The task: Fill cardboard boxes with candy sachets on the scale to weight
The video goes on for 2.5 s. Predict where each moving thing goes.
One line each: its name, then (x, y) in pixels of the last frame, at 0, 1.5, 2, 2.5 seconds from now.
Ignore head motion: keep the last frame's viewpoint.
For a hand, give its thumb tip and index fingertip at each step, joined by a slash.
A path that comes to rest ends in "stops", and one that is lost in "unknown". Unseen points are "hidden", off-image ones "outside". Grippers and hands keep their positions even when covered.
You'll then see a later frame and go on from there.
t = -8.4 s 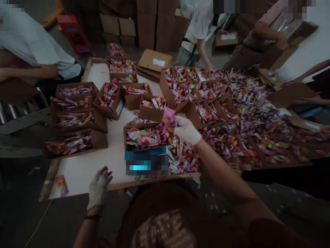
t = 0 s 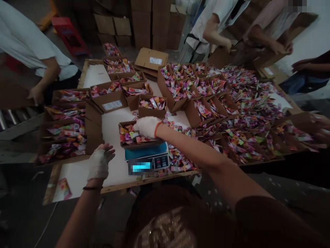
cardboard box of candy sachets: (140, 134) hidden (79, 176) (85, 176)
cardboard box of candy sachets: hidden (164, 125) (138, 134) (138, 134)
right hand: (141, 129)/(137, 130) (170, 136)/(161, 131) (163, 135)/(157, 123) unknown

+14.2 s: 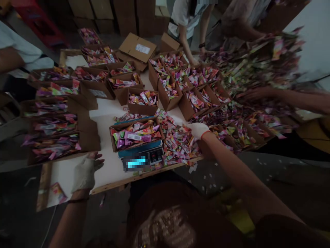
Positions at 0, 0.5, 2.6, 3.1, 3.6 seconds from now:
cardboard box of candy sachets: (136, 134) (133, 137) hidden (75, 178) (79, 179)
cardboard box of candy sachets: (219, 140) (219, 140) (219, 140) (219, 140) (129, 128)
left hand: (98, 154)/(98, 153) (111, 128)/(110, 134) unknown
right hand: (191, 130)/(186, 129) (139, 136)/(132, 130) (165, 139)/(165, 139) (165, 164)/(165, 166) (132, 128)/(123, 127)

